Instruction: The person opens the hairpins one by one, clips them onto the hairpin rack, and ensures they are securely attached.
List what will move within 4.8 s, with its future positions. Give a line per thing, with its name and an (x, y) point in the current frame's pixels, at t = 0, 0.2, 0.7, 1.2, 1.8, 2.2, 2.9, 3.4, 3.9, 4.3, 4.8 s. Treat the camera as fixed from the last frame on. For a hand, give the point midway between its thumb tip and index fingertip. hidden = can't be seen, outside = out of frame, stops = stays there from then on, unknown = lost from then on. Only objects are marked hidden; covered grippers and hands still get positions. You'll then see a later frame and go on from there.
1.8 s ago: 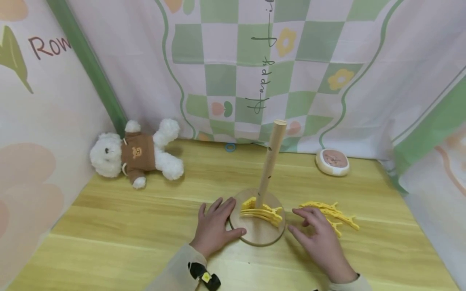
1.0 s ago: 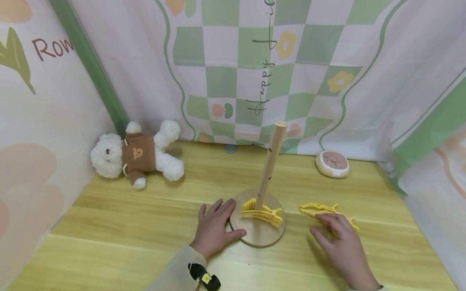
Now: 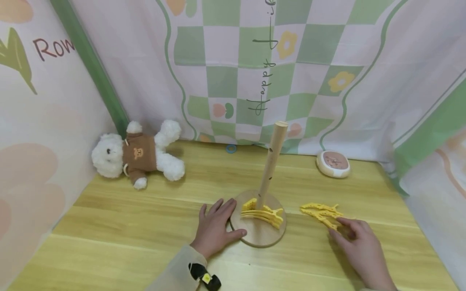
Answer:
yellow hairpin: (321, 218) (321, 218) (322, 218) (317, 213) (306, 211) (297, 211) (283, 211) (278, 210) (275, 209) (273, 208) (271, 207)
right hand: (343, 225) (345, 227) (346, 227) (341, 222) (331, 224) (324, 223) (310, 222) (303, 220) (301, 219) (299, 218) (297, 217)

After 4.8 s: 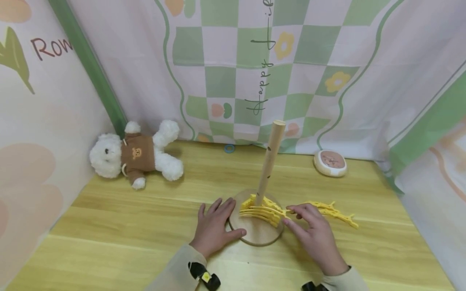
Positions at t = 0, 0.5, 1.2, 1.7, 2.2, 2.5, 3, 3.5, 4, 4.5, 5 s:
right hand: (295, 215) (294, 214) (290, 211) (288, 211) (286, 210) (285, 209) (285, 206) (290, 209) (300, 212) (315, 211) (332, 211)

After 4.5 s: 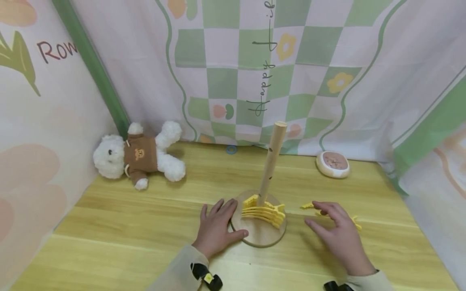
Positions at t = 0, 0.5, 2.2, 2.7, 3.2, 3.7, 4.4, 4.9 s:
yellow hairpin: (342, 217) (342, 217) (334, 216) (334, 216) (333, 211) (323, 208) (310, 207) (298, 207)
right hand: (318, 212) (335, 213) (357, 220) (357, 224) (355, 219) (346, 219) (334, 220) (323, 220)

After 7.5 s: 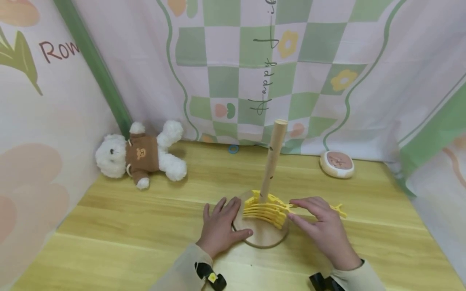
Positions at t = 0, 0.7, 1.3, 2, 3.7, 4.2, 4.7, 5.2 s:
yellow hairpin: (335, 209) (335, 209) (335, 209) (335, 209) (309, 203) (310, 204) (312, 198) (305, 193)
right hand: (299, 209) (293, 208) (291, 206) (303, 208) (328, 207) (329, 215) (333, 203) (329, 202)

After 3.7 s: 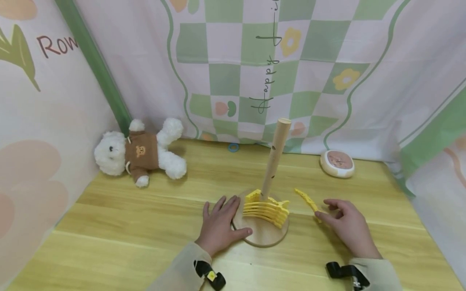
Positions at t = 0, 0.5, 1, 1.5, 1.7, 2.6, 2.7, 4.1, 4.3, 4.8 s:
yellow hairpin: (311, 203) (311, 204) (313, 198) (308, 193) (305, 191) (291, 196) (289, 196) (274, 197) (274, 196) (268, 197)
right hand: (329, 207) (329, 214) (334, 202) (330, 202) (329, 202) (317, 208) (315, 208) (302, 205) (301, 204) (295, 204)

